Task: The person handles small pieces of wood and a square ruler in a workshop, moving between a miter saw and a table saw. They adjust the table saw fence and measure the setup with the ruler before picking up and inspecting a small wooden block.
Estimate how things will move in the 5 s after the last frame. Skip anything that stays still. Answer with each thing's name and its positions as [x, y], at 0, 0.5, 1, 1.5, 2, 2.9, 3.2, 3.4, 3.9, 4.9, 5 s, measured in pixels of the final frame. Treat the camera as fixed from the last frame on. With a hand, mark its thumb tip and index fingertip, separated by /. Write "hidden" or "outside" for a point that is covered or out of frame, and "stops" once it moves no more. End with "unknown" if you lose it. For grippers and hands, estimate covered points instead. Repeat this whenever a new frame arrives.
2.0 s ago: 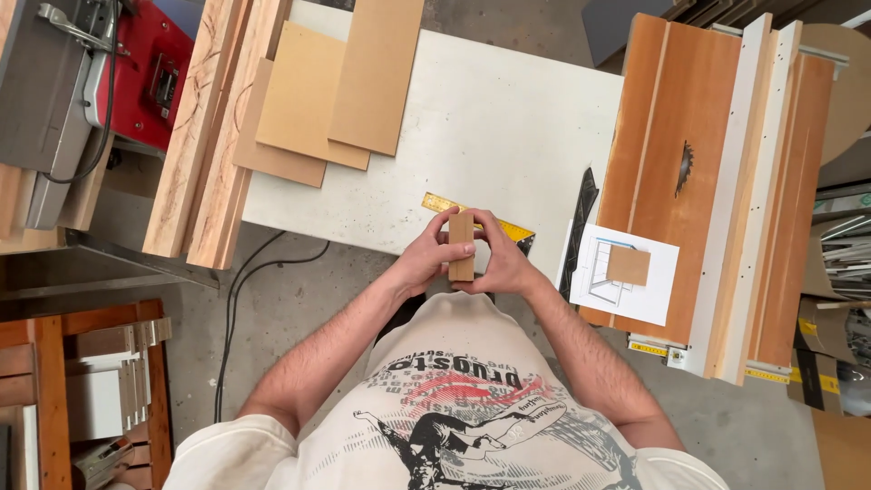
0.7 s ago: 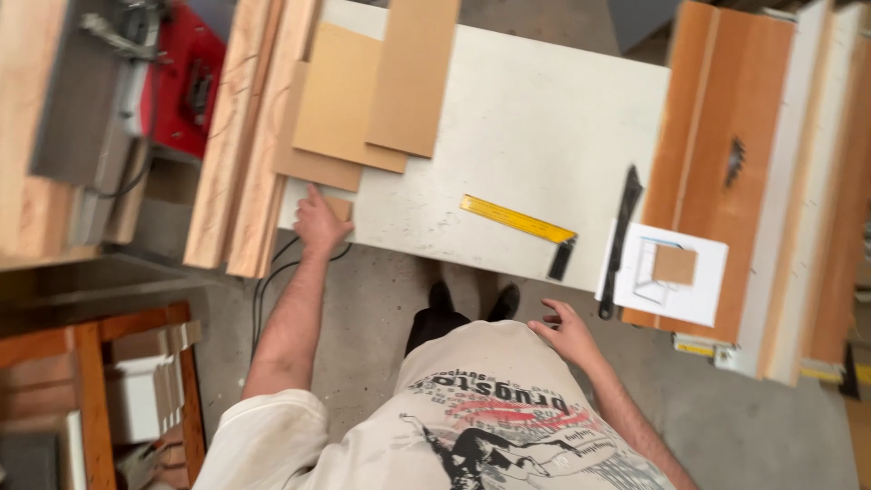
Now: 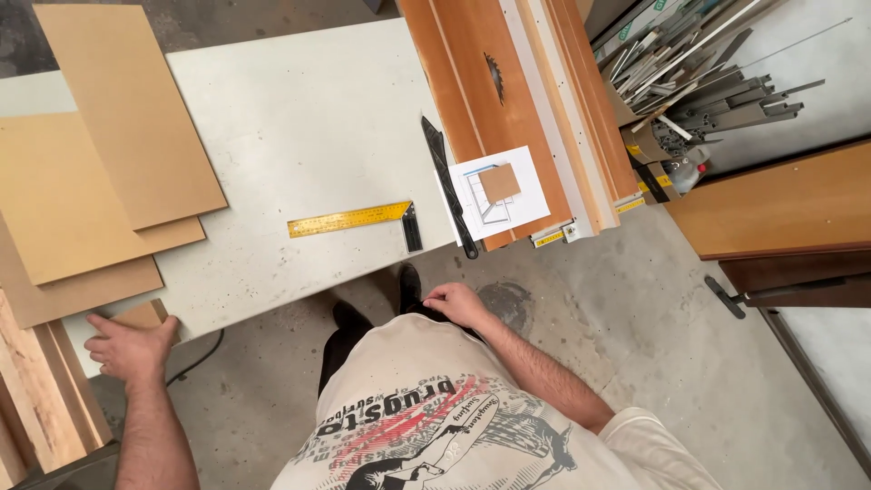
single small MDF square: [499, 182] [494, 177] [470, 183] [415, 213] [364, 237] [360, 239] [359, 225] [384, 233] [378, 224] [383, 218] [383, 218]
white paper with drawing: [495, 195] [495, 195] [502, 187] [455, 193] [403, 204] [373, 221] [361, 228] [349, 222] stops
black plastic push stick: [448, 184] [448, 184] [452, 181] [423, 178] [375, 197] [348, 212] [337, 214] stops
yellow square ruler with black handle: [365, 218] [365, 218] [365, 218] [346, 216] [289, 233] [263, 257] [257, 252] [250, 244] [239, 235] [229, 229] [229, 229]
left hand: [173, 319]/[88, 319] [278, 313]/[261, 302] [389, 293]/[385, 288] [404, 245]/[383, 245] [348, 276]/[327, 276] [338, 294]/[316, 296] [328, 289]/[309, 292] [322, 271]/[304, 276] [307, 263]/[285, 267] [148, 350]/[149, 349] [100, 344]/[96, 343]
right hand: [424, 302]/[425, 303] [481, 195]/[504, 171] [460, 195]/[477, 177] [414, 234]/[421, 206] [368, 258]/[370, 229] [361, 254]/[372, 234] [357, 238]/[370, 225] [381, 250]/[395, 231] [375, 245]/[393, 224] [349, 261]/[355, 271] [341, 262]/[337, 269]

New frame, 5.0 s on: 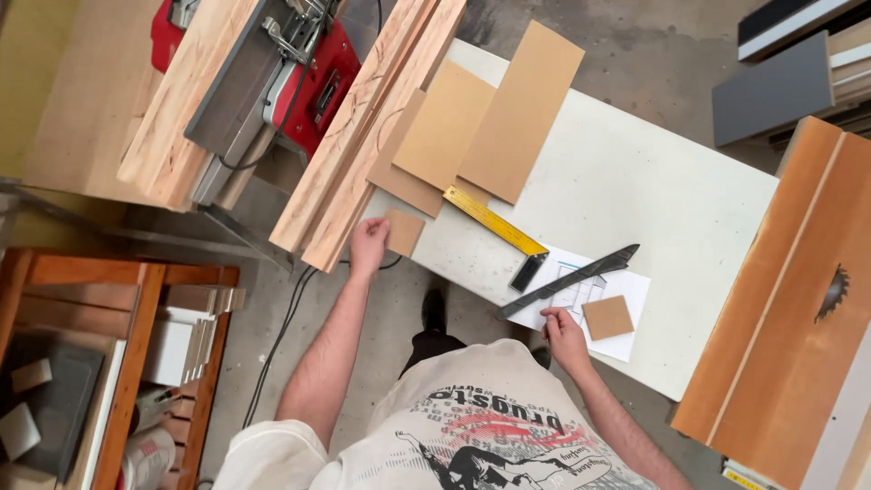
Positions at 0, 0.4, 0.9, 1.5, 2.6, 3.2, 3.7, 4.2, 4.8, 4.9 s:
darker brown rectangular MDF board: [397, 173] [392, 171] [405, 163] [370, 118] [647, 379] [670, 409] [700, 407] [694, 399] [659, 379] [647, 378]
left hand: [387, 224]/[382, 221] [384, 178]/[380, 181] [392, 186]/[385, 179] [334, 163]/[325, 153] [603, 332]/[599, 323] [632, 376]/[616, 361] [646, 395]/[622, 378] [645, 378]/[622, 364] [614, 354]/[598, 347] [603, 354]/[586, 345]
right hand: [552, 317]/[542, 318] [451, 268]/[455, 271] [415, 174]/[403, 157] [398, 160]/[415, 167] [729, 438]/[742, 412] [666, 420]/[643, 408] [628, 373]/[631, 363] [658, 381]/[652, 372] [619, 379]/[609, 369] [609, 385]/[598, 376]

